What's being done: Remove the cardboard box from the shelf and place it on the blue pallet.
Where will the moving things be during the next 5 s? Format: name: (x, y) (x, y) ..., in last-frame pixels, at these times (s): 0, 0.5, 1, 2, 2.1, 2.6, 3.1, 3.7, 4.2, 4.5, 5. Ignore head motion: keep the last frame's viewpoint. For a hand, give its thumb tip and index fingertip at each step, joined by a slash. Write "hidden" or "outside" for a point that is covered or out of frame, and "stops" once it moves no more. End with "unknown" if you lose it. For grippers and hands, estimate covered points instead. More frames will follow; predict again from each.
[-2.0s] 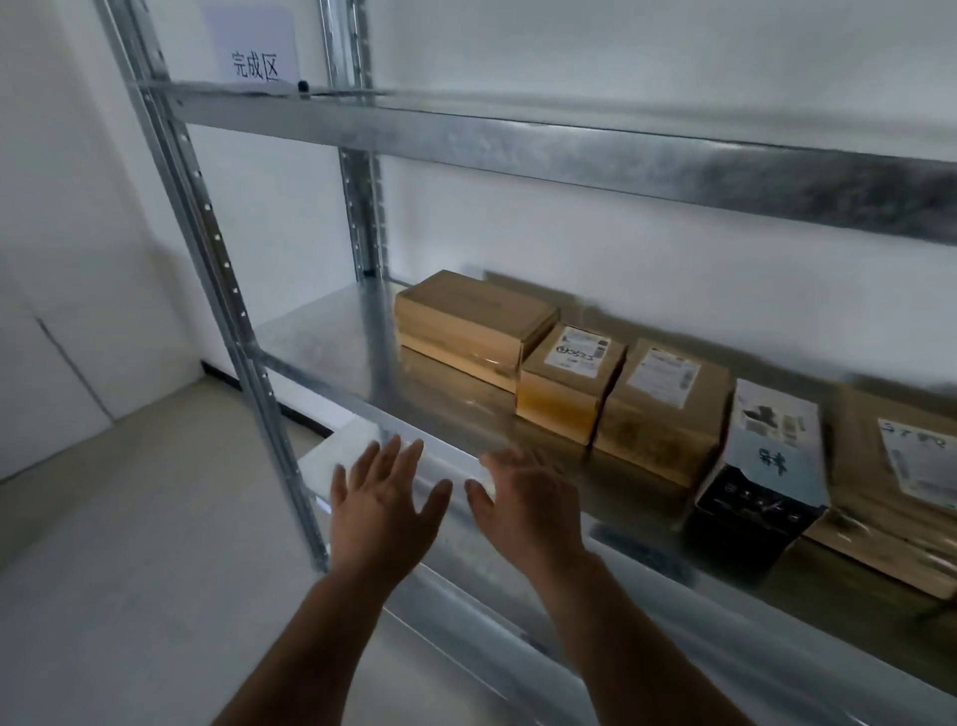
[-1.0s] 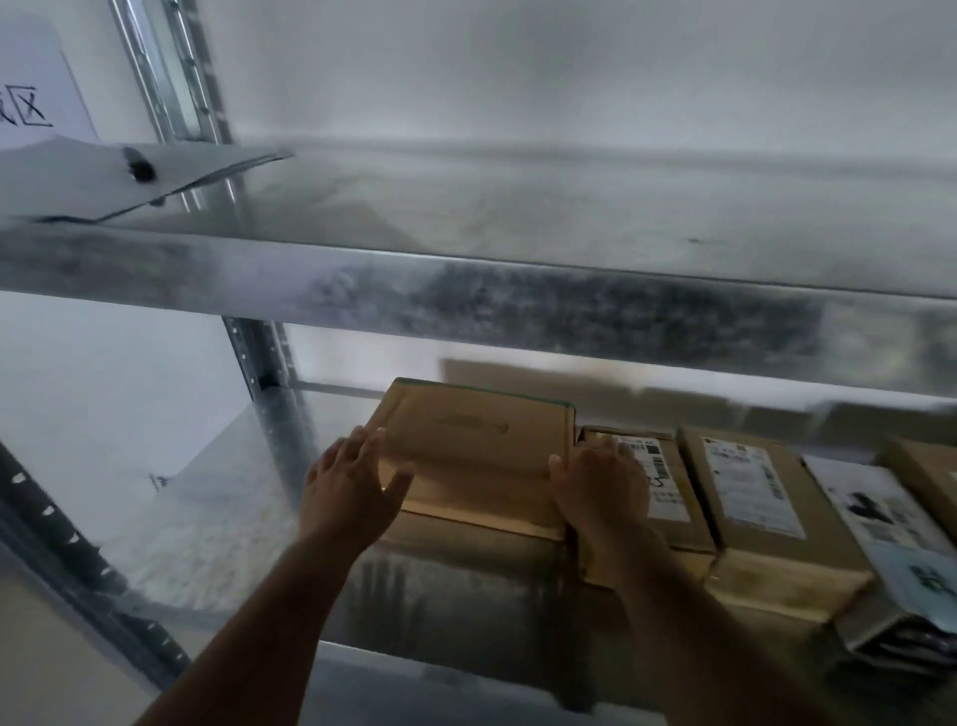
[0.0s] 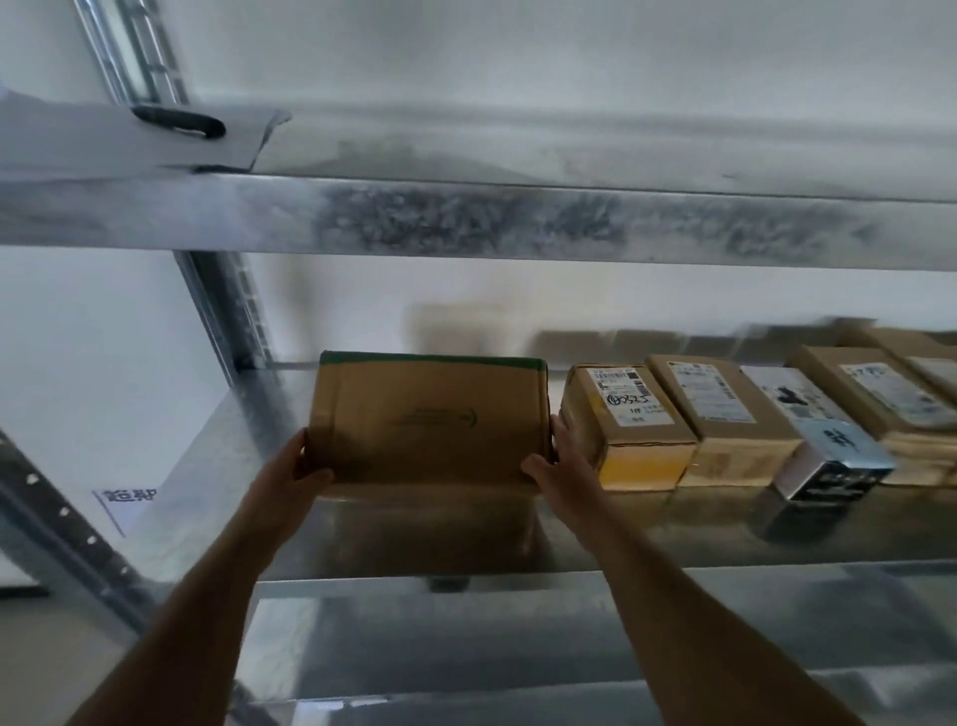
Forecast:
wide cardboard box with green edge: (429, 424) (559, 458) (906, 542) outside outside outside outside outside outside outside outside
left hand: (330, 471)/(332, 440) (439, 549)/(435, 467) (760, 598)/(753, 530) outside outside outside outside outside outside outside outside
right hand: (519, 457)/(525, 431) (697, 526)/(722, 444) outside outside outside outside unknown

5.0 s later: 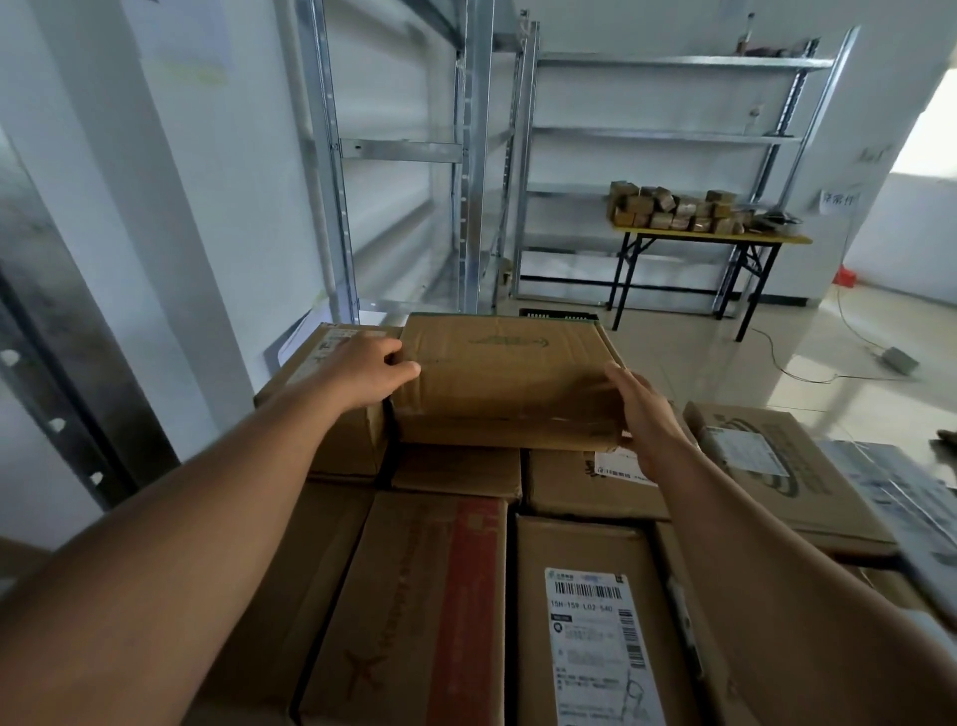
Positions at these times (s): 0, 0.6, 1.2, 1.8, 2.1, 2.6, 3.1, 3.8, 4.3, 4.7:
wide cardboard box with green edge: (508, 379) (503, 382) (501, 384) (495, 393) stops
left hand: (420, 361)/(401, 339) (410, 361)/(398, 335) (408, 364)/(397, 334) (401, 556)/(370, 493) outside unknown
right hand: (605, 362)/(610, 369) (603, 365)/(605, 376) (604, 372)/(620, 381) (500, 524)/(504, 478) outside/(368, 703) outside unknown

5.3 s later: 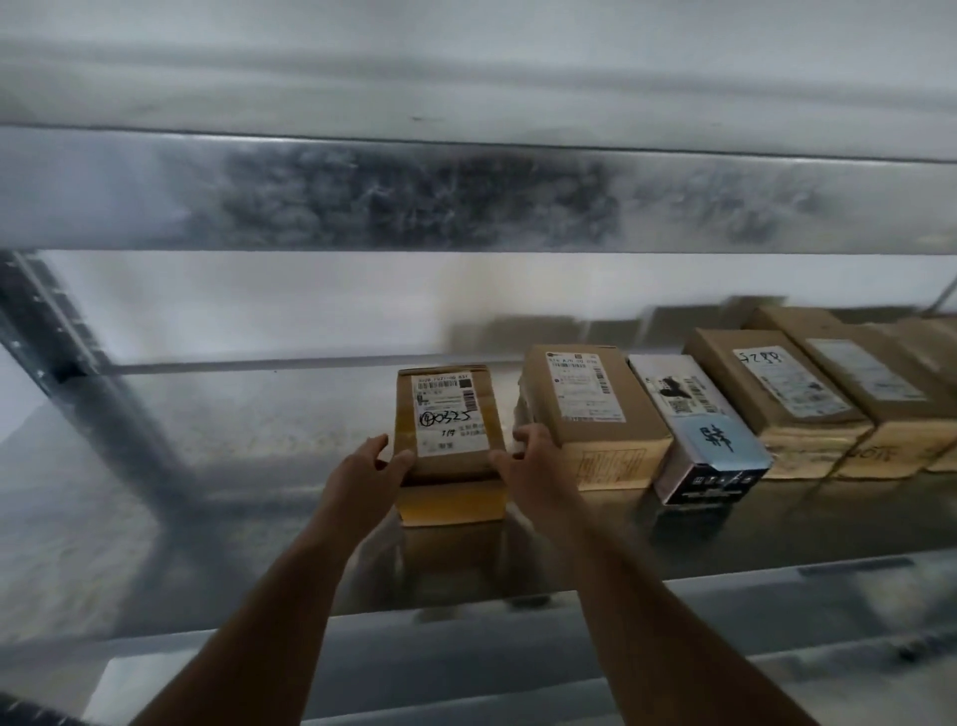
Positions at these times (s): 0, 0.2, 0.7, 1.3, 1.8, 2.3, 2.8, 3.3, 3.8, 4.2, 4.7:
small cardboard box with yellow tape: (450, 442) (449, 439) (472, 470) (794, 530) outside outside outside hidden hidden hidden outside
left hand: (410, 450)/(392, 432) (406, 468)/(382, 430) (432, 551)/(421, 467) (762, 633)/(767, 521) outside outside outside outside unknown
right hand: (488, 448)/(507, 427) (484, 466)/(502, 431) (535, 536)/(521, 459) (914, 648)/(900, 540) outside outside outside unknown

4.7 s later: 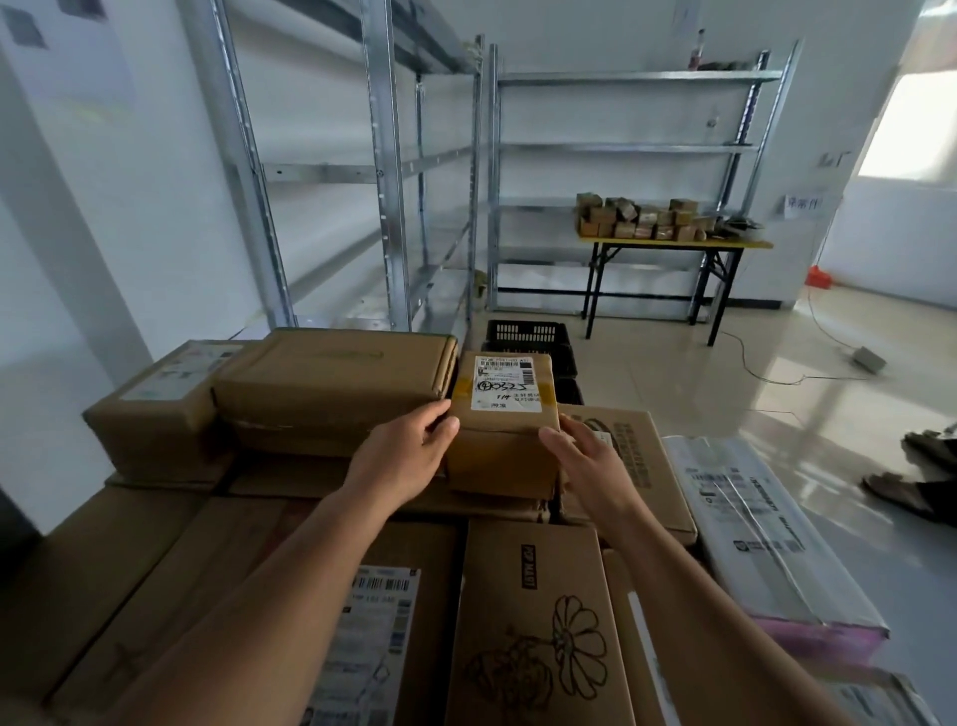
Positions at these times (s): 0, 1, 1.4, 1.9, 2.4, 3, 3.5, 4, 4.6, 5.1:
left hand: (453, 415)/(448, 393) (423, 421)/(415, 388) (312, 628)/(289, 576) outside unknown
right hand: (543, 426)/(545, 406) (549, 424)/(555, 411) (401, 576)/(398, 553) outside unknown

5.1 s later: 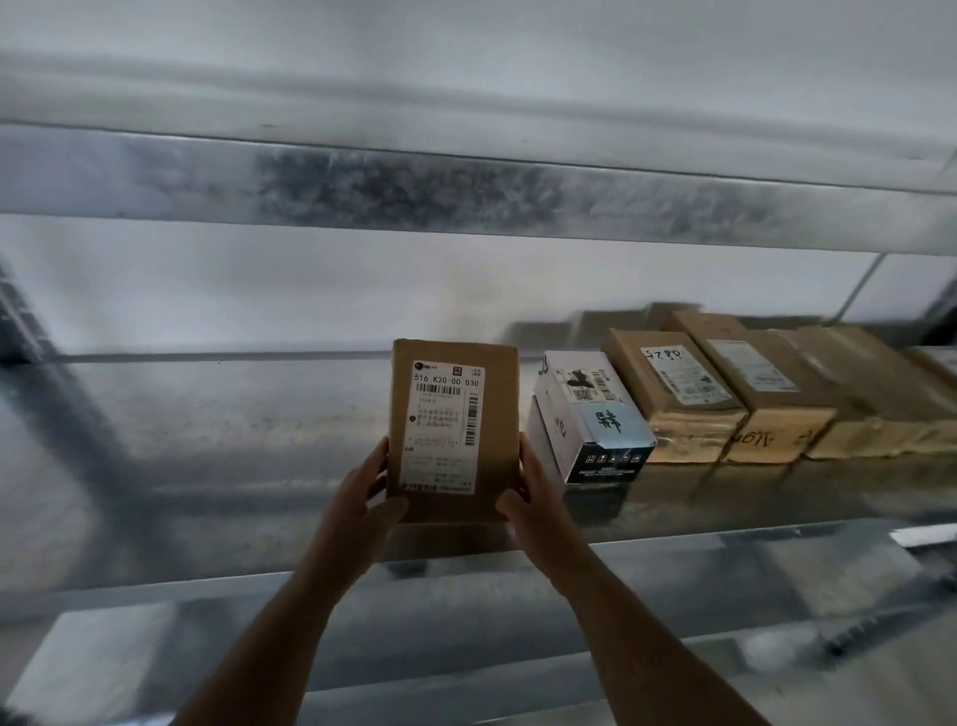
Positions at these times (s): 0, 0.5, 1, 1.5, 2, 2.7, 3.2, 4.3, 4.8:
brown cardboard box with white shipping label: (453, 430) (660, 493) outside outside hidden hidden hidden hidden hidden
left hand: (405, 493)/(414, 439) (604, 597)/(624, 522) outside outside outside unknown
right hand: (494, 497)/(492, 435) (740, 615)/(758, 514) outside outside unknown

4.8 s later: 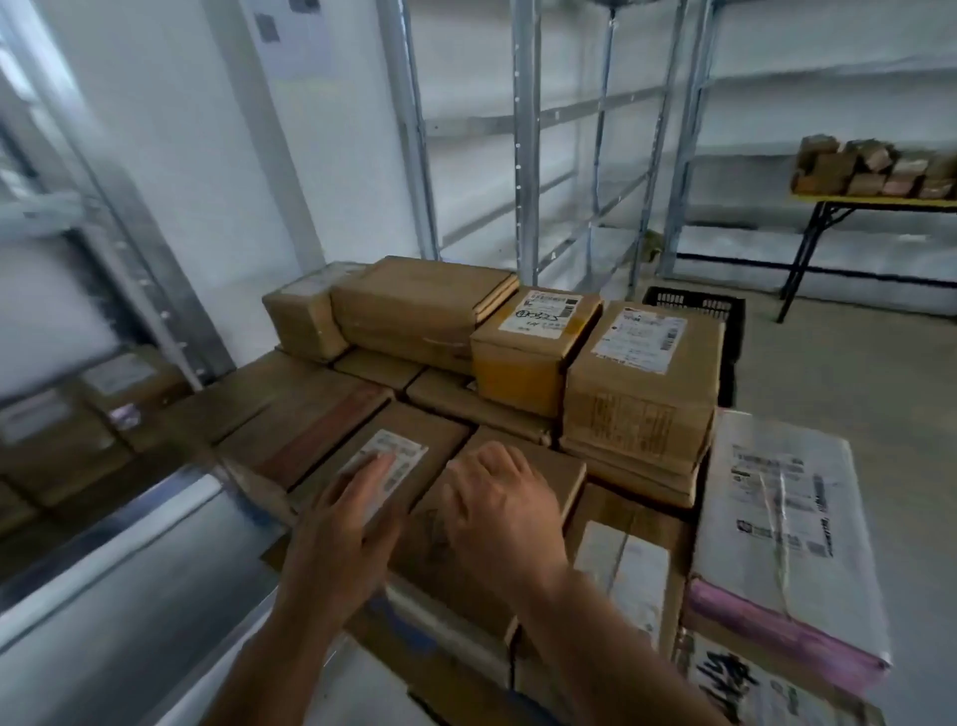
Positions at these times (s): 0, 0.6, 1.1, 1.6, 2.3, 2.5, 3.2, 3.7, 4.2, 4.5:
left hand: (410, 491)/(392, 445) outside unknown
right hand: (439, 475)/(441, 460) outside outside unknown

